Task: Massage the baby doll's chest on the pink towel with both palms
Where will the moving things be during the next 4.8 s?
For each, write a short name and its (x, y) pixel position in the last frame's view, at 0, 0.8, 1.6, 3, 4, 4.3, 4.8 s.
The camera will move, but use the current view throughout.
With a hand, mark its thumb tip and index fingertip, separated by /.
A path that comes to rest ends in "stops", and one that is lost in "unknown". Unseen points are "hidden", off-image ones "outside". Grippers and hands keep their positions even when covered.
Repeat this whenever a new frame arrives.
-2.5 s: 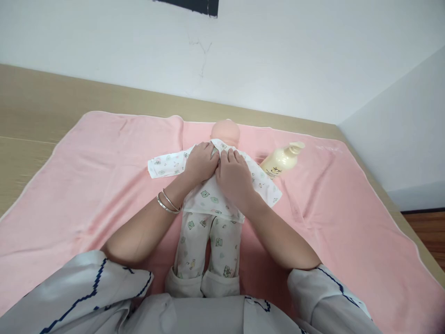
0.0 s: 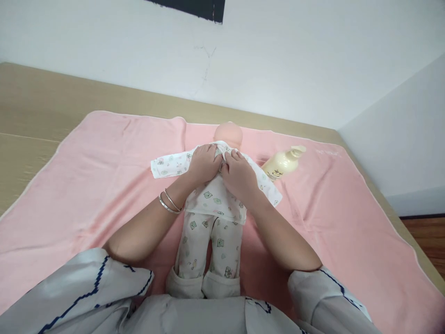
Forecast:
left hand: (218, 154)/(220, 155) (217, 154)/(218, 157) (220, 156)/(224, 153) (214, 153)/(219, 153) (215, 154)/(217, 158) (215, 153)/(216, 157) (265, 135)/(282, 142)
right hand: (225, 160)/(223, 154) (224, 163)/(225, 152) (227, 159)/(231, 148) (224, 162)/(224, 147) (225, 160)/(228, 149) (225, 164)/(228, 157) (297, 137)/(287, 134)

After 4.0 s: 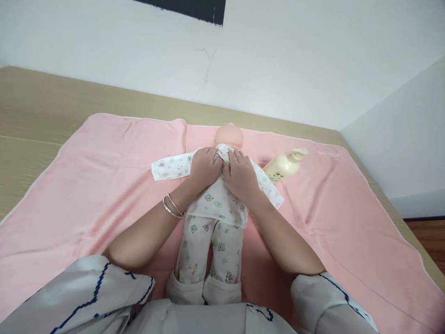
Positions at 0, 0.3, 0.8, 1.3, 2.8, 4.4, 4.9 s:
left hand: (215, 156)/(218, 160) (215, 156)/(217, 160) (266, 137)/(283, 144) (277, 131)/(302, 135) (274, 190)/(298, 158) (285, 210)/(291, 149) (232, 155)/(254, 130)
right hand: (226, 162)/(228, 151) (225, 167)/(229, 159) (298, 140)/(288, 136) (286, 133)/(273, 145) (257, 168)/(267, 113) (301, 160)/(257, 111) (226, 230)/(229, 129)

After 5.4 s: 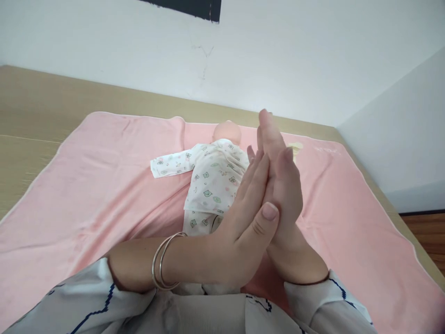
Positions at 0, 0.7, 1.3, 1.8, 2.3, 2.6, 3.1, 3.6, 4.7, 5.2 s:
left hand: (278, 201)/(281, 138) (183, 118)/(208, 109) (211, 149)/(216, 145) (212, 147)/(217, 151) unknown

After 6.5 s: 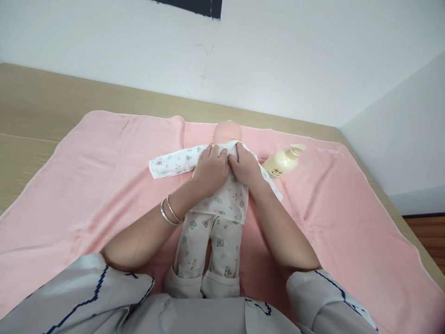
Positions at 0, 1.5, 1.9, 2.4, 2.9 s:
left hand: (224, 159)/(225, 151) (216, 149)/(217, 152) (222, 157)/(223, 155) (214, 152)/(216, 156) (217, 152)/(217, 144)
right hand: (232, 154)/(230, 151) (225, 158)/(224, 148) (230, 154)/(234, 147) (224, 160)/(225, 149) (227, 154)/(235, 144)

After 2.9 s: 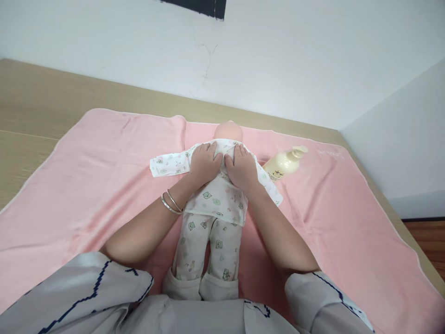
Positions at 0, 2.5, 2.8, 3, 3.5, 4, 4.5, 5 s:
left hand: (217, 152)/(218, 145) (222, 157)/(225, 155) unknown
right hand: (227, 154)/(236, 144) (228, 155)/(234, 147) (222, 162)/(225, 151) (225, 158)/(224, 151) (228, 154)/(235, 143) (227, 154)/(235, 143) (228, 153)/(233, 146) (228, 158)/(229, 149)

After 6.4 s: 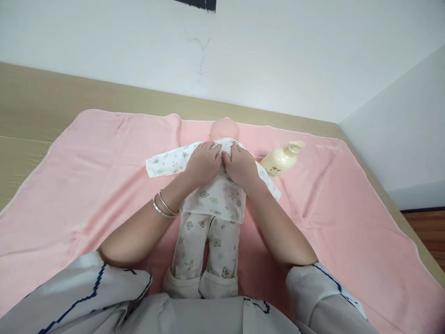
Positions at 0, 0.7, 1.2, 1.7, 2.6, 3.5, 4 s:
left hand: (218, 153)/(221, 155) (213, 148)/(215, 153) (215, 150)/(216, 146) (217, 151)/(217, 146) (219, 158)/(219, 148) (215, 159)/(220, 159) (210, 148)/(215, 153)
right hand: (225, 151)/(229, 149) (221, 155)/(222, 145) (225, 149)/(226, 150) (226, 149)/(229, 146) (231, 150)/(229, 149) (230, 151)/(227, 149) (219, 164)/(221, 149)

